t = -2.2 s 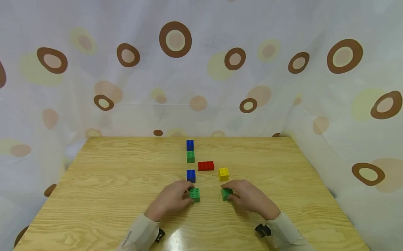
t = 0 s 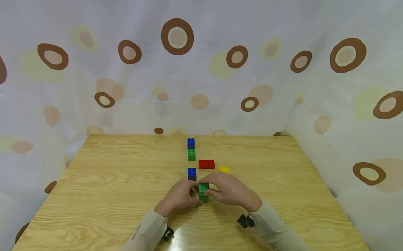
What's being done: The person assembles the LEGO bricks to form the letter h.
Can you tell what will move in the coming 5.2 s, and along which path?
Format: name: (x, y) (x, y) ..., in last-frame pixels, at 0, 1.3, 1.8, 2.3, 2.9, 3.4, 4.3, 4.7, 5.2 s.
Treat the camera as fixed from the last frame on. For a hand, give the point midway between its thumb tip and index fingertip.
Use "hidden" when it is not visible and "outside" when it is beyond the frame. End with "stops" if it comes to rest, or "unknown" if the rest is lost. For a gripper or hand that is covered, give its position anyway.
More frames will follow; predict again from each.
green square LEGO brick: (204, 199) (204, 198) (204, 198) (204, 199) (205, 198) (204, 197) (174, 181) (155, 180) (157, 181)
green square LEGO brick: (204, 190) (203, 189) (204, 189) (204, 189) (204, 189) (203, 188) (173, 172) (153, 170) (155, 172)
left hand: (206, 194) (207, 193) (207, 193) (207, 193) (209, 192) (209, 192) (180, 173) (161, 172) (162, 173)
right hand: (206, 185) (206, 186) (206, 186) (206, 186) (206, 186) (206, 186) (224, 171) stops

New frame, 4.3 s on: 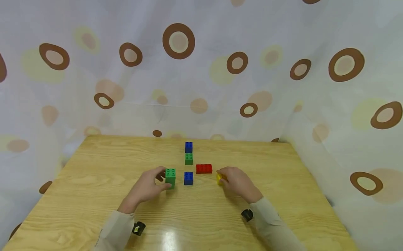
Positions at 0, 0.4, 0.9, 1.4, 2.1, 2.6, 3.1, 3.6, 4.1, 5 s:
green square LEGO brick: (171, 185) (151, 183) stops
green square LEGO brick: (170, 175) (150, 173) stops
blue square LEGO brick: (188, 178) (188, 178) (188, 178) (188, 178) (188, 178) (189, 178) (194, 181) (205, 190) (211, 197) (213, 200)
yellow square LEGO brick: (220, 178) (220, 178) (220, 178) (220, 177) (221, 177) (221, 178) (221, 178) (222, 178) (220, 184) (216, 190)
left hand: (177, 177) (158, 175) (159, 176) (174, 162) (196, 171) (195, 176) (201, 180) (212, 188) (217, 196) (219, 197)
right hand: (222, 175) (222, 176) (222, 175) (222, 175) (223, 176) (223, 175) (223, 175) (223, 176) (221, 182) (218, 188)

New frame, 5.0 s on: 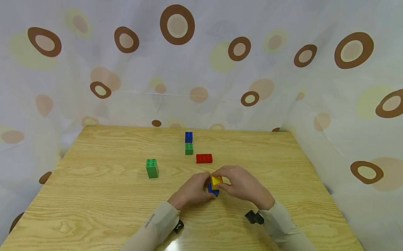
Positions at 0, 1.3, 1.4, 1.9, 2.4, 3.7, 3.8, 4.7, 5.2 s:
left hand: (219, 187) (219, 188) (219, 188) (218, 189) (219, 188) (202, 173) (194, 168) (161, 162) (161, 164)

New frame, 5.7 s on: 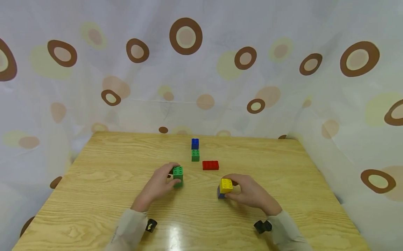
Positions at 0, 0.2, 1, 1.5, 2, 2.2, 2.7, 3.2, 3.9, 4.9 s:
green square LEGO brick: (179, 183) (188, 187) (210, 196) (211, 196) (211, 196) (211, 196) (210, 196) (211, 196) (211, 196) (215, 198)
green square LEGO brick: (178, 173) (187, 176) (210, 186) (211, 188) (210, 187) (210, 188) (210, 187) (210, 187) (211, 187) (214, 189)
long red LEGO brick: (210, 165) (210, 165) (210, 165) (210, 165) (210, 165) (210, 165) (210, 165) (209, 165) (210, 164) (220, 178)
left hand: (186, 172) (195, 176) (216, 185) (217, 188) (216, 189) (216, 189) (215, 190) (215, 191) (215, 191) (220, 191)
right hand: (227, 186) (229, 186) (230, 189) (230, 189) (229, 183) (229, 169) (219, 151) (213, 163) (214, 163) (224, 179)

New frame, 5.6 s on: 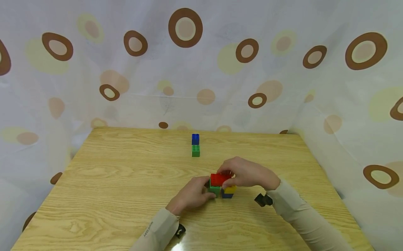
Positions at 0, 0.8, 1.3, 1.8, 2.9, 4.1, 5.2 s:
yellow square LEGO brick: (230, 190) (230, 190) (230, 190) (230, 190) (230, 190) (232, 187) (236, 181)
left hand: (221, 187) (221, 187) (221, 187) (221, 187) (221, 187) (221, 187) (208, 166)
right hand: (224, 181) (224, 182) (225, 183) (224, 183) (224, 183) (231, 187) (234, 182)

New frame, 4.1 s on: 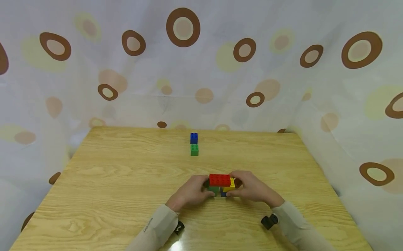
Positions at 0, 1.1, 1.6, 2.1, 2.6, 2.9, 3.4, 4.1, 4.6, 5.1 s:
green square LEGO brick: (215, 193) (216, 188) (222, 186) stops
green square LEGO brick: (214, 188) (216, 183) (223, 182) stops
blue square LEGO brick: (225, 193) (227, 188) (234, 187) stops
yellow square LEGO brick: (230, 185) (234, 180) (240, 178) stops
long red LEGO brick: (220, 181) (223, 176) (230, 173) (230, 173) (230, 173) (230, 173) (230, 173) (233, 175) stops
green square LEGO brick: (194, 150) (194, 150) (194, 150) (195, 149) (196, 151) (199, 150) (216, 148) (227, 166) stops
left hand: (220, 186) (207, 165) (201, 145) (202, 147) (203, 150) (207, 148) (223, 147) (234, 167) (232, 172) (233, 173)
right hand: (229, 186) (232, 180) (238, 179) stops

